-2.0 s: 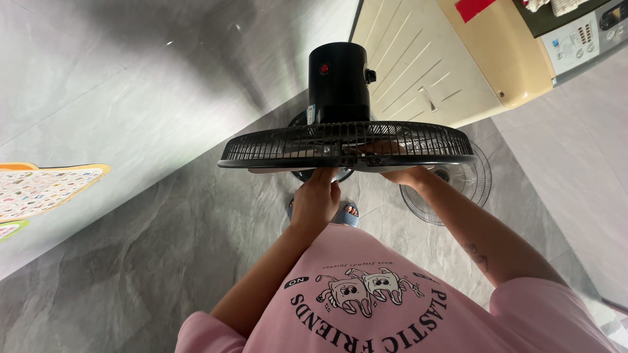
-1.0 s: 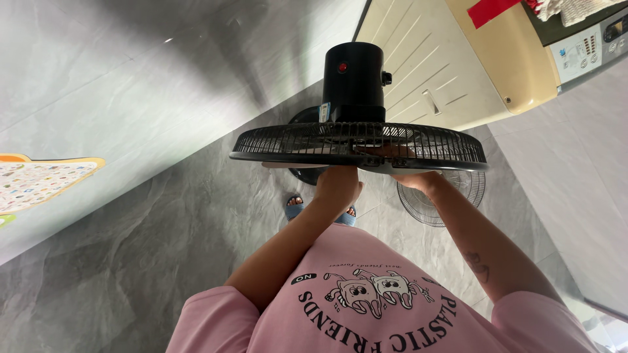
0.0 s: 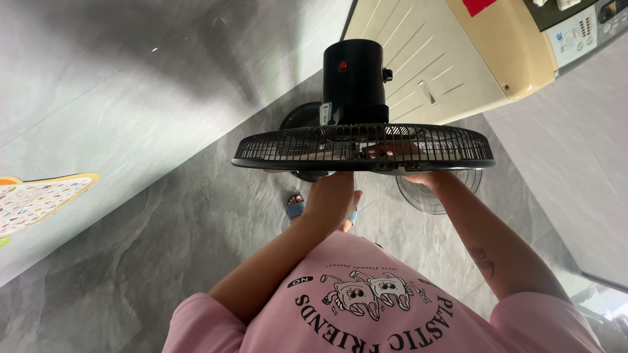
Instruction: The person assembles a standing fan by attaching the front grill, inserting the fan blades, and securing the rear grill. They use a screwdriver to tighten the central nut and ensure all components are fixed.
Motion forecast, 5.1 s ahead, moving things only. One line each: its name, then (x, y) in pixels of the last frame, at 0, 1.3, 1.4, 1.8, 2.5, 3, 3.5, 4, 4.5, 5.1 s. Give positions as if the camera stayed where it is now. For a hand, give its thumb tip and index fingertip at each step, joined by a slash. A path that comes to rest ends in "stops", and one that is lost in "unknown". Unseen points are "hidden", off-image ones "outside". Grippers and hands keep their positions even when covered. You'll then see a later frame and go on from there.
white three-blade fan propeller: (351, 159) (356, 159) (355, 158) (357, 156) (354, 158) (336, 146) (330, 138) stops
black-handled screwdriver: (373, 151) (377, 146) (376, 144) (377, 143) (374, 149) (360, 139) (350, 129) stops
left hand: (358, 195)/(345, 179) (356, 175)/(354, 160) (358, 174)/(354, 160) (360, 174)/(356, 161) (341, 188)/(342, 174) (329, 163)/(331, 150) (318, 153)/(321, 133) (321, 140)/(321, 127) (324, 143)/(324, 130) (330, 148)/(327, 135)
right hand: (378, 158)/(369, 151) (381, 154)/(370, 148) (379, 157)/(371, 148) (379, 153)/(368, 147) (383, 159)/(370, 148) (361, 143)/(353, 131) (351, 134)/(349, 133) stops

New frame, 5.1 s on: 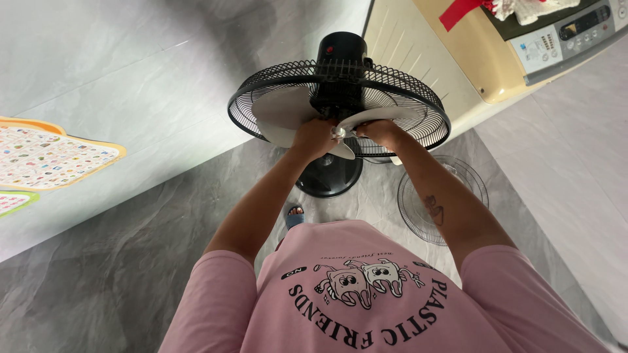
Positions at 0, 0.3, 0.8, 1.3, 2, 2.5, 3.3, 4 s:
left hand: (338, 140)/(335, 129) (339, 138)/(336, 126) (341, 138)/(339, 128) (342, 143)/(340, 130) (342, 145)/(337, 136) (342, 145)/(332, 142) (336, 148)/(336, 136) (341, 148)/(341, 135)

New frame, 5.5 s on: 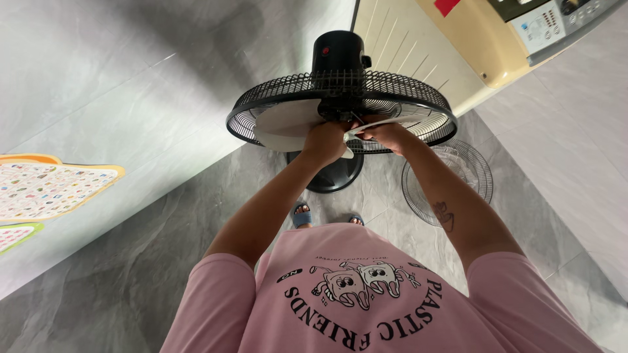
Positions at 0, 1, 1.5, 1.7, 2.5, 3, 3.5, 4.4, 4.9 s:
white three-blade fan propeller: (348, 135) (349, 137) (332, 137) (312, 81) (312, 81) (312, 81) (312, 81) (345, 129) (365, 121)
black-handled screwdriver: (360, 122) (363, 124) (390, 142) (388, 148) (297, 128) (297, 133) (345, 154) (407, 131) (408, 140)
left hand: (341, 142)/(351, 129) (339, 139)/(349, 130) (321, 143)/(327, 128) (300, 157)/(299, 144) (283, 171)/(276, 168) (289, 158)/(286, 155) (319, 146)/(315, 141) (338, 124)/(317, 130) (363, 121)/(329, 119)
right hand: (362, 133)/(352, 130) (365, 133)/(357, 128) (405, 154)/(394, 140) (392, 167)/(383, 165) (302, 128)/(297, 121) (301, 143)/(301, 141) (340, 155)/(343, 159) (388, 121)/(387, 121) (405, 109)/(399, 106)

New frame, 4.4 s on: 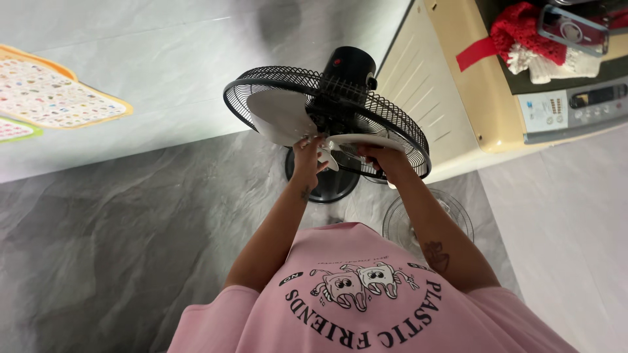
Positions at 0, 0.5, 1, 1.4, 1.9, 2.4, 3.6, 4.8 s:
white three-blade fan propeller: (327, 144) (344, 143) (345, 145) (339, 142) (349, 129) (353, 141) (366, 123) (366, 123)
black-handled screwdriver: (373, 162) (374, 170) (381, 177) (371, 169) (364, 162) (370, 168) (388, 198) (388, 180)
left hand: (322, 138)/(307, 139) (342, 143)/(319, 134) (323, 145)/(324, 142) (304, 145)/(307, 142) (335, 138)/(351, 126) (349, 143)/(359, 135) (355, 181)/(363, 175) (364, 169)/(371, 170)
right hand: (361, 149)/(361, 149) (379, 145)/(375, 141) (383, 152)/(382, 151) (378, 144)/(377, 144) (372, 135)/(370, 136) (378, 143)/(375, 144) (382, 199)/(387, 192) (383, 185)/(389, 181)

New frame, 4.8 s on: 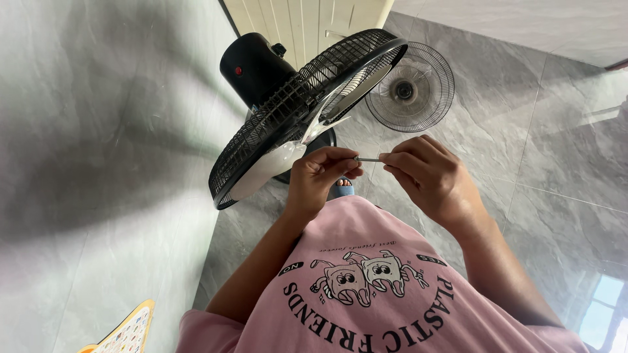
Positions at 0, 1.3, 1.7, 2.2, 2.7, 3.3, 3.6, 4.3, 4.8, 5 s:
white three-blade fan propeller: (309, 135) (309, 135) (309, 146) (323, 129) (331, 120) (325, 136) (322, 138) (289, 86) stops
black-handled screwdriver: (383, 160) (376, 154) (372, 124) (367, 125) (368, 122) (399, 153) (405, 181) (369, 192) (339, 210) hidden
small metal screw: (357, 159) (355, 143) hidden hidden hidden hidden hidden hidden (328, 203) hidden
left hand: (351, 163)/(355, 155) (331, 172)/(330, 165) (315, 162)/(302, 139) (311, 120)/(305, 117) (320, 111)/(317, 112) (294, 158)/(298, 138) (293, 157)/(297, 142) (339, 189)/(334, 168) (316, 213)/(310, 202) (307, 206)/(300, 198)
right hand: (384, 168)/(385, 160) (379, 161)/(373, 150) (376, 131)/(369, 120) (369, 125)/(367, 117) (370, 120)/(369, 114) (400, 145)/(400, 142) (408, 179)/(406, 175) (374, 197)/(373, 197) (345, 211)/(338, 211) (327, 212)/(319, 210)

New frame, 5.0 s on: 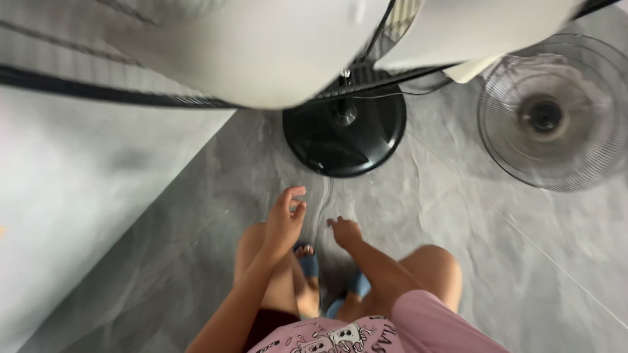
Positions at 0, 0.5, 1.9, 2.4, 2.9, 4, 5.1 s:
white three-blade fan propeller: (353, 24) (353, 24) (436, 89) (445, 99) (440, 142) (432, 139) (449, 113)
black-handled screwdriver: hidden hidden (474, 49) (496, 115) (499, 152) (473, 137) (481, 129)
left hand: (305, 202)/(303, 188) (310, 184)/(311, 174) (403, 14)/outside (378, 92)/(388, 20) (378, 163)/(381, 105) (409, 123)/(412, 80) (408, 133)/(414, 85)
right hand: (337, 229)/(329, 222) (330, 201)/(329, 196) (485, 3)/(480, 10) (491, 29)/(479, 38) (487, 74)/(473, 76) (434, 72)/(428, 72) (449, 53)/(435, 75)

